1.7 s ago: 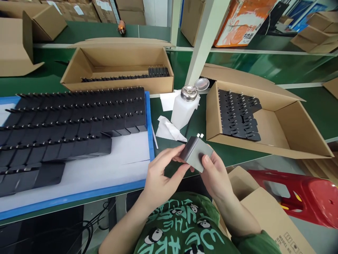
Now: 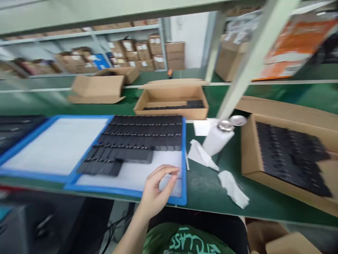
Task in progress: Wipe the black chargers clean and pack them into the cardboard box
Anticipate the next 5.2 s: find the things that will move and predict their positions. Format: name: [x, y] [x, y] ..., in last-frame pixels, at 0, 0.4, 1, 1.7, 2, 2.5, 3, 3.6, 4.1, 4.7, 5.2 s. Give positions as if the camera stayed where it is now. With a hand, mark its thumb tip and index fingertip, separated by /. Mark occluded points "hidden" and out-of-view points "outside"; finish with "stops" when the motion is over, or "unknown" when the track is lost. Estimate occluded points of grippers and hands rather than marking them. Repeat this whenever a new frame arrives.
bunch of four black chargers: [138, 155] [134, 157] [132, 155] [130, 159] [169, 157] [220, 186] [211, 188] stops
white cleaning wipe: [233, 188] [233, 188] [233, 188] [233, 188] [233, 188] [233, 188] [233, 188] [248, 188] [246, 190] [240, 185] [262, 205]
left hand: [173, 175]/[177, 172] [137, 165]/[132, 142] [128, 163]/[130, 150] [133, 162]/[133, 152] [168, 169]/[168, 148] [212, 199]/[212, 178] [201, 203]/[198, 164] [199, 199]/[194, 166] [197, 199]/[195, 170] stops

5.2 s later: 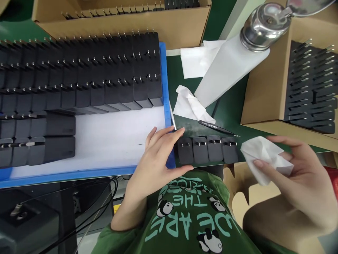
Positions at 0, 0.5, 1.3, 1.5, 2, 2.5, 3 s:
white cleaning wipe: [264, 158] [232, 191] [306, 82] hidden [225, 114] [181, 156] [179, 157]
left hand: [190, 163]/[186, 132] [227, 207]/[227, 196] [193, 185]/[205, 185] [168, 175]/[179, 177] [173, 173]/[154, 142] [175, 155]/[176, 126] [171, 154]/[177, 129]
right hand: [251, 158]/[265, 143] [224, 202]/[235, 189] unknown

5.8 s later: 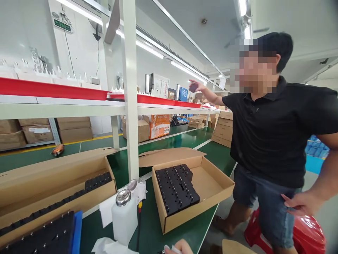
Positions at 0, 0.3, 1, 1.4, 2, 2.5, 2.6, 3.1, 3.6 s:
white cleaning wipe: hidden outside outside outside outside outside outside outside [139, 252]

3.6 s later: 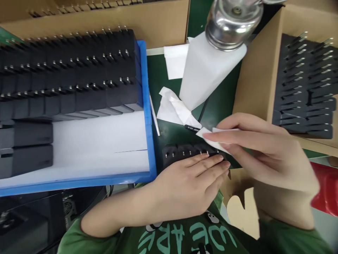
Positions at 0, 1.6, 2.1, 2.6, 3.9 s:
white cleaning wipe: [215, 138] [229, 135] [234, 136] [239, 137] hidden
left hand: [215, 185]/[227, 171] [212, 178]/[227, 170] [214, 180]/[228, 171] [215, 182]/[227, 172] [217, 179]/[226, 171]
right hand: [226, 142]/[204, 137] [229, 144]/[223, 152] unknown

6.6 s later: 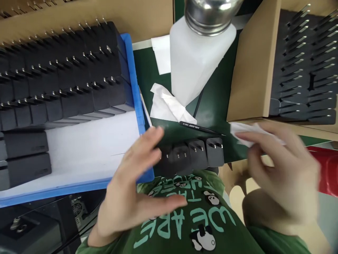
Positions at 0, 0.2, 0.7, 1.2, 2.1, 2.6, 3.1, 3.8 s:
bunch of four black chargers: [190, 156] [190, 156] [191, 159] [191, 161] [187, 160] [184, 157] [183, 156] [185, 161]
white cleaning wipe: [252, 134] [221, 127] [221, 127] [221, 127] [222, 133] [196, 157] [190, 166] [182, 228]
left hand: [185, 195]/[175, 149] [183, 176]/[172, 133] [182, 170]/[175, 132] [176, 181]/[156, 134] [174, 172]/[160, 135] [164, 167]/[160, 135] [163, 167]/[158, 133] [170, 231]/[182, 233]
right hand: [250, 148]/[234, 132] [234, 156]/[228, 132] [205, 166]/[209, 134] [220, 170]/[229, 135] [238, 139]/[234, 129] [180, 179]/[167, 172] [208, 185]/[226, 174] outside/[173, 214]

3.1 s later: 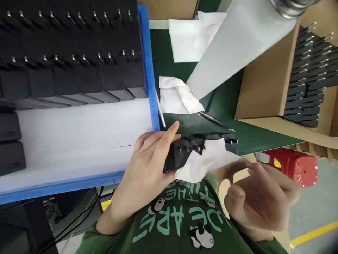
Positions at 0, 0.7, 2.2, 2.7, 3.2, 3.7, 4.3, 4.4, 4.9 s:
bunch of four black chargers: [203, 149] [207, 154] [207, 154] [203, 151] [205, 153] [208, 155] [208, 152] [208, 151] [208, 177]
white cleaning wipe: [207, 159] [216, 217] [193, 175] [182, 166] [189, 163] [280, 167] [232, 125] stops
left hand: [174, 161]/[179, 123] [201, 224]/[207, 224] [178, 167]/[184, 139] [176, 163]/[182, 134] [172, 162]/[182, 134] [182, 167]/[184, 135] [204, 160]/[200, 137] [205, 162]/[202, 139] [102, 164]/[168, 140]
right hand: [220, 178]/[253, 165] outside/[210, 206] [196, 171]/[190, 176] [190, 160]/[190, 169] [194, 155]/[193, 164] [285, 165]/[302, 145] [204, 163]/[211, 130] [206, 162]/[211, 133] [260, 149]/[211, 148]

